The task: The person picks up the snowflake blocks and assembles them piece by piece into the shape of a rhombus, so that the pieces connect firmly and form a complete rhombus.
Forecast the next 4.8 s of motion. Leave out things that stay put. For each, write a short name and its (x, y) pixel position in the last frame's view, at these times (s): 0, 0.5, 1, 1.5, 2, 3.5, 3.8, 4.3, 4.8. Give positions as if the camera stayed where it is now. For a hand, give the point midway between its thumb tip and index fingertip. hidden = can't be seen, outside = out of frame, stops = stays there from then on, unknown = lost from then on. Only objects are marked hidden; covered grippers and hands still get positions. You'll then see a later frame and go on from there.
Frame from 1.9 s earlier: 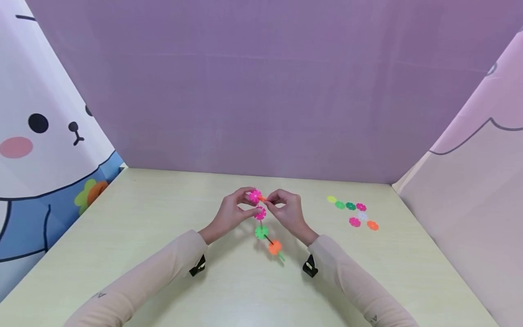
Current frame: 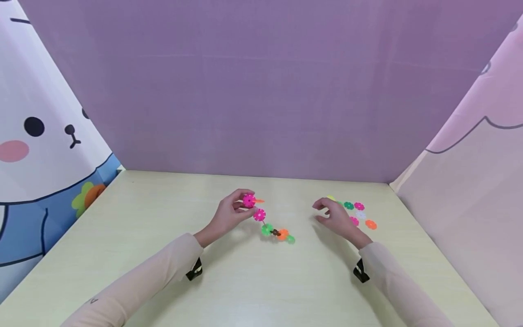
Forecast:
pink snowflake block: (355, 222) (355, 222) (355, 222) (354, 219) (354, 222) (286, 205) (275, 204) (269, 203) (270, 203)
right hand: (313, 212) (338, 215) (347, 218) (350, 221) (352, 221) (288, 203) (276, 202) (270, 201) (271, 201)

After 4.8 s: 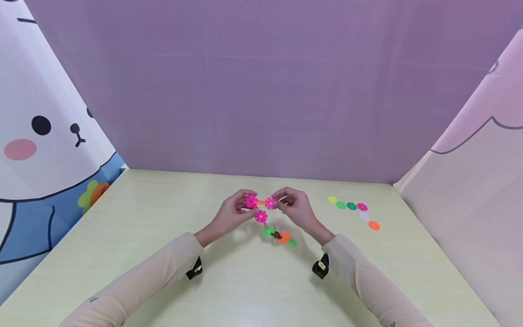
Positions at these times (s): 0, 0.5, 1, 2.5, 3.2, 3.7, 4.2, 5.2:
right hand: (273, 201) (271, 201) (268, 201) (266, 204) (265, 204) (274, 203) (301, 203) (337, 204)

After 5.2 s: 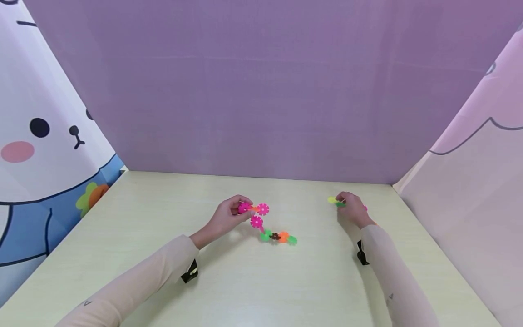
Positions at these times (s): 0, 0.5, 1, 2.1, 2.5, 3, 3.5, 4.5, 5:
light green snowflake block: (340, 205) (341, 205) (342, 206) (315, 208) (297, 210) (281, 210) (276, 208) (274, 210) (272, 212)
right hand: (337, 205) (338, 205) (340, 205) (317, 206) (299, 210) (282, 210) (276, 209) (275, 211) (273, 212)

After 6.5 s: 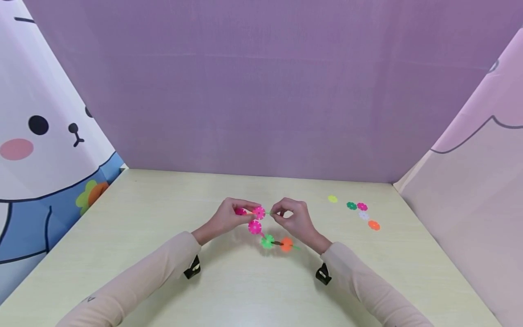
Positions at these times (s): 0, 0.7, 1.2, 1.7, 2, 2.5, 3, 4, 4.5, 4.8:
right hand: (271, 214) (268, 214) (277, 211) (304, 206) (316, 201) (327, 199) (329, 200) (332, 200) (331, 200) (324, 198)

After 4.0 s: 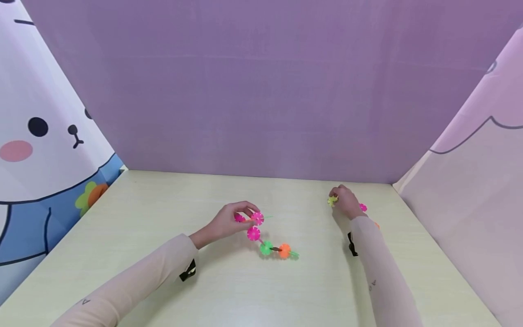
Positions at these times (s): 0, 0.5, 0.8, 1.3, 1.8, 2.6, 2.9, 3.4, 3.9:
yellow snowflake block: (332, 201) (329, 202) (324, 201) (308, 209) (291, 216) (278, 216) stops
right hand: (331, 201) (331, 200) (324, 199) (308, 206) (292, 213) (280, 213) stops

